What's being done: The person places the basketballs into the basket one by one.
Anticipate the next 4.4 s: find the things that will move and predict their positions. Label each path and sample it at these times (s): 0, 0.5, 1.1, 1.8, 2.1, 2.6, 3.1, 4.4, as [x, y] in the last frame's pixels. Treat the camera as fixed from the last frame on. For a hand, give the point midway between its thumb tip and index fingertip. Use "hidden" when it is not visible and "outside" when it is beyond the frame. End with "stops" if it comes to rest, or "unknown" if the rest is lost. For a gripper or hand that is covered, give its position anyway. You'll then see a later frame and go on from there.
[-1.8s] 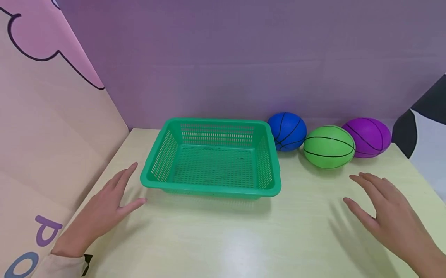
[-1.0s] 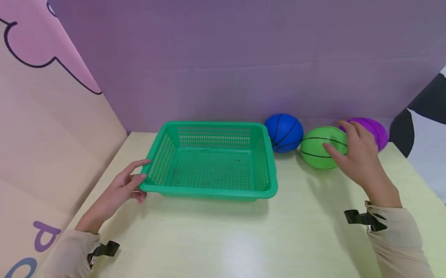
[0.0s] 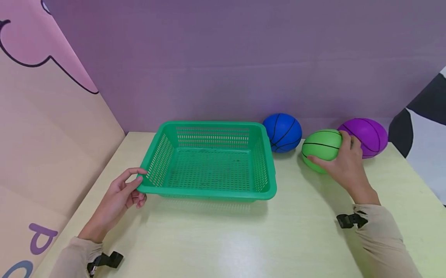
green basketball: [325, 151] [323, 151] [323, 150] [323, 148] [321, 145] [320, 140] [321, 138] [318, 135]
right hand: [330, 143] [327, 144] [327, 143] [329, 142] [328, 140] [327, 136] [328, 133] [324, 134]

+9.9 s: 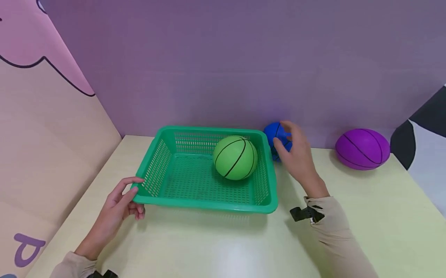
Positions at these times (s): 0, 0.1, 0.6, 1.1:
right hand: [284, 131] [293, 128] [290, 137] [297, 137]

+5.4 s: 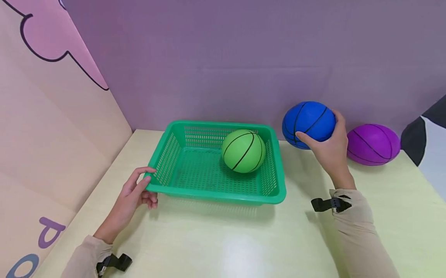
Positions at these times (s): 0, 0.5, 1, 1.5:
blue basketball: [309, 125] [288, 116] [284, 112] [280, 110]
right hand: [321, 121] [299, 114] [295, 110] [291, 107]

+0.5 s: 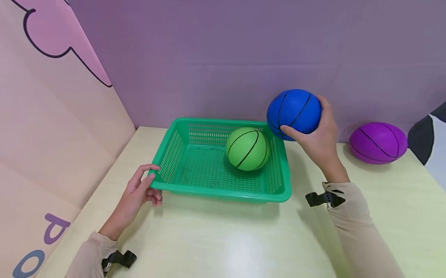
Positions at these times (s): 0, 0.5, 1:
blue basketball: [294, 114] [290, 110] [285, 108]
right hand: [305, 112] [302, 108] [297, 105]

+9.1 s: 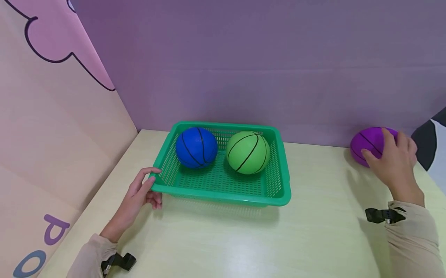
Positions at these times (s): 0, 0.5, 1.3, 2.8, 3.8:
purple basketball: [378, 147] [370, 159] [367, 161] [364, 153] [357, 145]
right hand: [376, 139] [376, 139] [367, 147] [365, 140] [359, 133]

